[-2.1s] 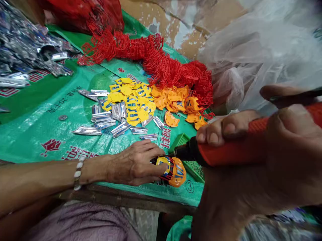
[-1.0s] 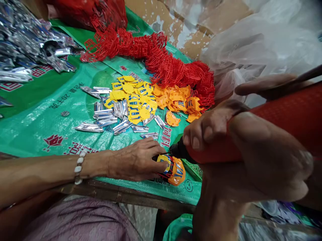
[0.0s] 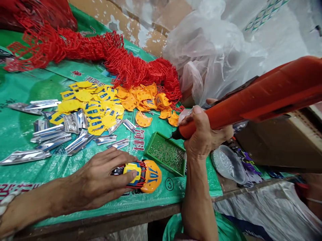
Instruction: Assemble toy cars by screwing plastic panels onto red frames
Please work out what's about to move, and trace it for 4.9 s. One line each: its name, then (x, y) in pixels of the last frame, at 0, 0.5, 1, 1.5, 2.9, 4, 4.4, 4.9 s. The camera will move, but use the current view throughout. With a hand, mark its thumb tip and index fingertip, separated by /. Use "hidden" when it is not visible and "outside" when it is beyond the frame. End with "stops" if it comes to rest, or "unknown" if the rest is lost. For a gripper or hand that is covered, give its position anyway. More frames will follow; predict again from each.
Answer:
orange and black toy car: (137, 176) (137, 176) (137, 177) (138, 178) (139, 179) (127, 171) (118, 168) (122, 165)
red electric screwdriver: (249, 102) (244, 101) (242, 111) (200, 170) hidden (236, 51) stops
silver side panel: (130, 126) (130, 126) (130, 126) (130, 126) (130, 126) (127, 124) (132, 119) (128, 179)
left hand: (126, 184)/(135, 178) (126, 184)/(135, 178) (131, 183)/(135, 176) (136, 187)/(134, 174) (136, 189)/(136, 176) (124, 178)/(131, 162) (118, 171)/(121, 161) (125, 164)/(129, 141)
right hand: (197, 104)/(209, 102) (195, 105)/(206, 102) (213, 98)/(223, 94) unknown

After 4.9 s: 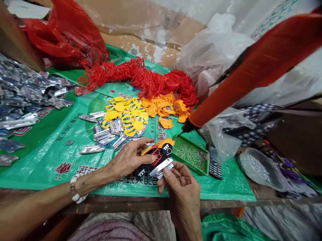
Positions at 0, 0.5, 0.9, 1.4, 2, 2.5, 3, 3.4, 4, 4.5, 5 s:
orange and black toy car: (154, 159) (157, 160) (157, 159) (160, 160) (157, 162) (155, 161) (156, 168) (155, 170) (153, 172) (155, 161) (159, 160)
silver side panel: (162, 168) (166, 167) (164, 169) (164, 167) (163, 168) (160, 166) (158, 174) (158, 176) (157, 179) (155, 162) (157, 163)
left hand: (159, 157)/(156, 141) (160, 158)/(161, 147) (160, 162)/(160, 144) (162, 164)/(167, 146) (161, 168)/(163, 146) (161, 165)/(161, 142) (163, 167)/(167, 149) (165, 172)/(170, 152) (164, 176)/(165, 157) (161, 161)/(163, 156) (158, 161)/(160, 161)
right hand: (164, 167)/(166, 166) (168, 166)/(169, 162) (168, 165)/(170, 162) (168, 165)/(173, 159) (166, 168)/(171, 159) (158, 176)/(168, 157) (165, 174)/(169, 162) (168, 166)/(170, 170) (155, 183)/(158, 164) (155, 169)/(157, 155) (168, 161)/(173, 147)

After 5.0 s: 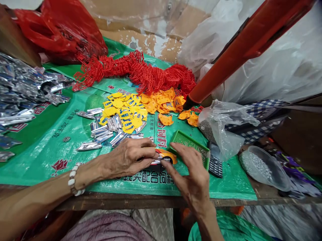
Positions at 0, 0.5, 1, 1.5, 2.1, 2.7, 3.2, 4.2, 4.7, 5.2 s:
red electric screwdriver: (244, 50) (254, 24) (311, 56) (321, 68) (285, 73) (278, 89) (270, 91) (255, 96) (251, 120) (232, 134)
left hand: (155, 158)/(158, 159) (151, 167)/(158, 155) (152, 164)/(160, 156) (155, 164)/(162, 157) (153, 164)/(162, 156) (156, 164)/(162, 157) (152, 167)/(161, 158) (157, 167)/(164, 158) (159, 168)/(162, 158) (161, 166)/(161, 155)
right hand: (165, 159)/(171, 144) (204, 59)/(225, 49) (228, 87)/(231, 92) (262, 92)/(249, 91) (237, 88)/(246, 90) (218, 101)/(229, 95) (213, 102)/(222, 99) (209, 103)/(221, 100) (266, 85)/(266, 98) unknown

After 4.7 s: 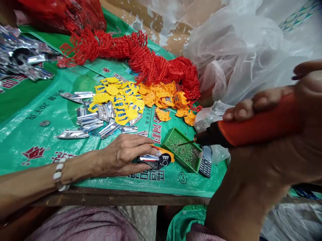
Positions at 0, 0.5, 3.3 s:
orange and black toy car: (152, 157) (151, 157) (150, 150)
red electric screwdriver: (267, 125) hidden (292, 107)
silver side panel: (149, 159) (148, 155) (147, 151)
left hand: (151, 166)/(155, 155) (153, 164)/(155, 152) (146, 157)/(157, 145)

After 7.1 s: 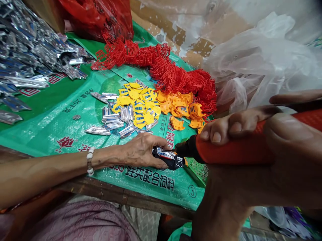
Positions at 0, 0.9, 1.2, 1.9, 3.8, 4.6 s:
orange and black toy car: (169, 158) (172, 155) (176, 156) (167, 162) stops
red electric screwdriver: (257, 142) outside outside outside hidden outside
left hand: (165, 167)/(168, 157) (169, 164)/(176, 142) (174, 165)/(182, 141) (168, 168)/(175, 155) (166, 169)/(169, 156) (167, 172)/(169, 157)
right hand: (252, 106)/(234, 143) (264, 121)/(292, 112) (205, 159)/(217, 143) (277, 65)/(310, 51) (260, 100)/(256, 125) unknown

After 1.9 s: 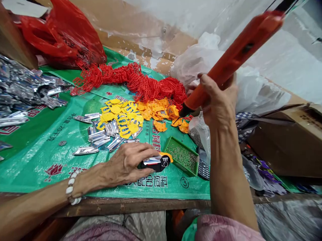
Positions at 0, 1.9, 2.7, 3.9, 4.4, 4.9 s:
red electric screwdriver: (229, 64) (201, 115) (233, 116) (213, 132) (213, 139) hidden
right hand: (199, 77)/(217, 64) (178, 104)/(184, 118) (210, 99)/(216, 94) (202, 113)/(202, 115) (191, 120)/(191, 141) unknown

